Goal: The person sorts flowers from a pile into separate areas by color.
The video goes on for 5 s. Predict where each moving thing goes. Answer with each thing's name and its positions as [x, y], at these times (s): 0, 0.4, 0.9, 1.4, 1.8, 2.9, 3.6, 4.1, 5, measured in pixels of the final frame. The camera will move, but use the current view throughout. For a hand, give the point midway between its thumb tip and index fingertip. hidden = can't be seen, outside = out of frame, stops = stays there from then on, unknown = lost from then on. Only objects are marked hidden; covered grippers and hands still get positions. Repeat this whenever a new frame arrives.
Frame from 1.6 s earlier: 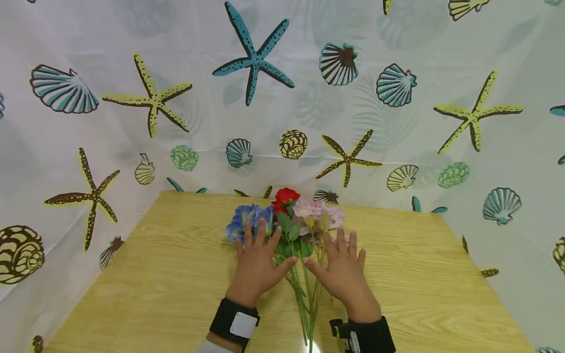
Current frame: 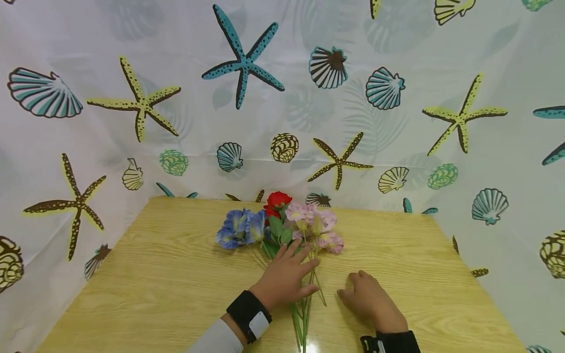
pile of mixed artificial flowers: [282, 240] [282, 242] [275, 242] [253, 239] [224, 237] [186, 235] stops
pink flower with thin stem: [300, 218] [299, 217] [290, 219] [267, 217] [238, 216] [199, 214] [205, 213] [209, 213] [223, 203]
left hand: [320, 269] [324, 274] [311, 276] [287, 272] [260, 268] [221, 266] [217, 245] [212, 251] [225, 243]

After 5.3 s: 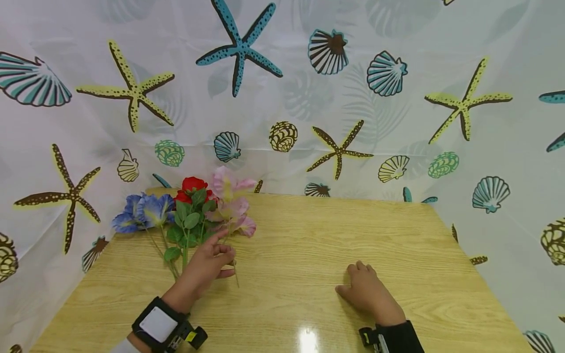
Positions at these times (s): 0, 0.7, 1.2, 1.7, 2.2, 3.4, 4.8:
pink flower with thin stem: [230, 194] [274, 203] [305, 212] [309, 216] [317, 215] [378, 216] [428, 234]
left hand: [236, 237] [279, 252] [306, 265] [314, 276] [309, 265] [200, 235] [190, 252]
right hand: [342, 273] [338, 267] [315, 242] [309, 243] [315, 242] [378, 236] [440, 250]

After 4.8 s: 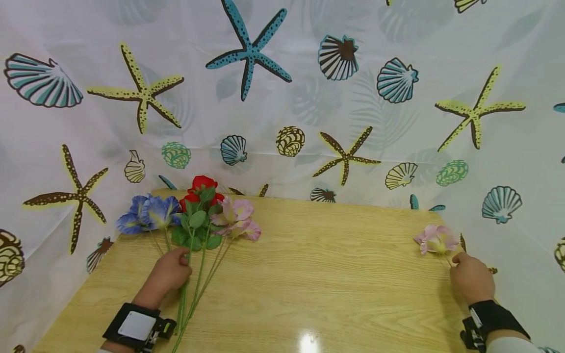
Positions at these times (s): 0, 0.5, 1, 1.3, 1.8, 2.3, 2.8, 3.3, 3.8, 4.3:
red rose with leafy stem: [200, 211] [202, 203] [202, 202] [209, 203] [219, 207] [256, 211] [279, 217] [294, 223] [303, 228] [307, 229]
left hand: [195, 255] [202, 251] [208, 249] [214, 250] [229, 260] [261, 269] [285, 277] [299, 288] [304, 292] [290, 276]
right hand: [448, 260] [445, 250] [426, 240] [408, 240] [386, 240] [362, 242] [332, 245] [304, 256] [303, 258] [307, 257]

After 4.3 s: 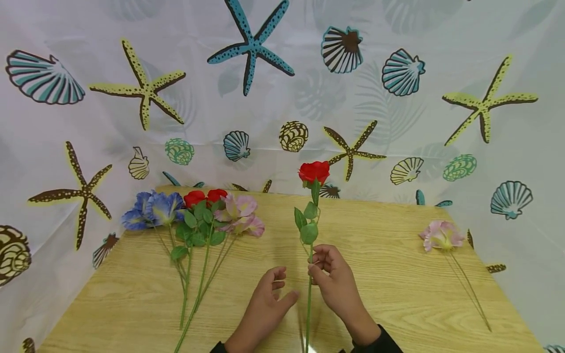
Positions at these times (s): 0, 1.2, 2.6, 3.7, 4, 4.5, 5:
red rose with leafy stem: [311, 226] [374, 237] [406, 243] [401, 242] stops
blue flower with thin stem: hidden [145, 214] [145, 214] [150, 207] [148, 199] [184, 184] [237, 187]
left hand: [293, 273] [193, 251] [175, 260] [154, 262] [151, 259] [191, 252] [244, 256]
right hand: [311, 254] [377, 257] [411, 263] [480, 237] [477, 240] [445, 238] [400, 237]

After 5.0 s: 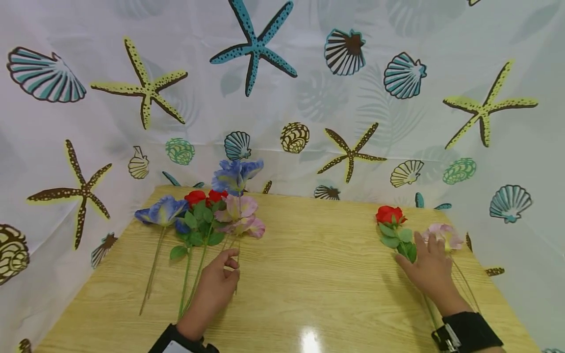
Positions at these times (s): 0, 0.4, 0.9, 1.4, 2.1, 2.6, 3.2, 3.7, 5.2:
blue flower with thin stem: [238, 187] [277, 189] [301, 196] [311, 202] [336, 197] [352, 209] [352, 221] stops
pink flower with thin stem: [239, 212] [239, 212] [239, 212] [239, 212] [239, 212] [239, 212] [239, 212] [239, 212] [238, 197]
left hand: [245, 257] [281, 261] [302, 274] [313, 283] [304, 277] [279, 266] [236, 252] [224, 258] [230, 257]
right hand: [401, 239] [354, 237] [325, 232] [311, 238] [332, 231] [350, 236] [358, 242] [356, 245] [408, 237]

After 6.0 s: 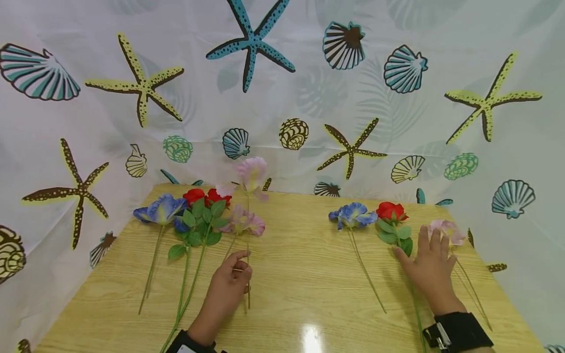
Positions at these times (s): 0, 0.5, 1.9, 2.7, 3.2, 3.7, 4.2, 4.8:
pink flower with thin stem: [250, 183] [263, 186] [308, 196] [319, 198] [335, 207] [388, 207] [442, 210] [463, 214]
left hand: [254, 256] [269, 260] [305, 279] [265, 255] [240, 254] [238, 255] [236, 257] [228, 260]
right hand: [405, 233] [370, 227] [302, 235] [314, 238] [331, 240] [381, 236] [438, 238] [464, 245]

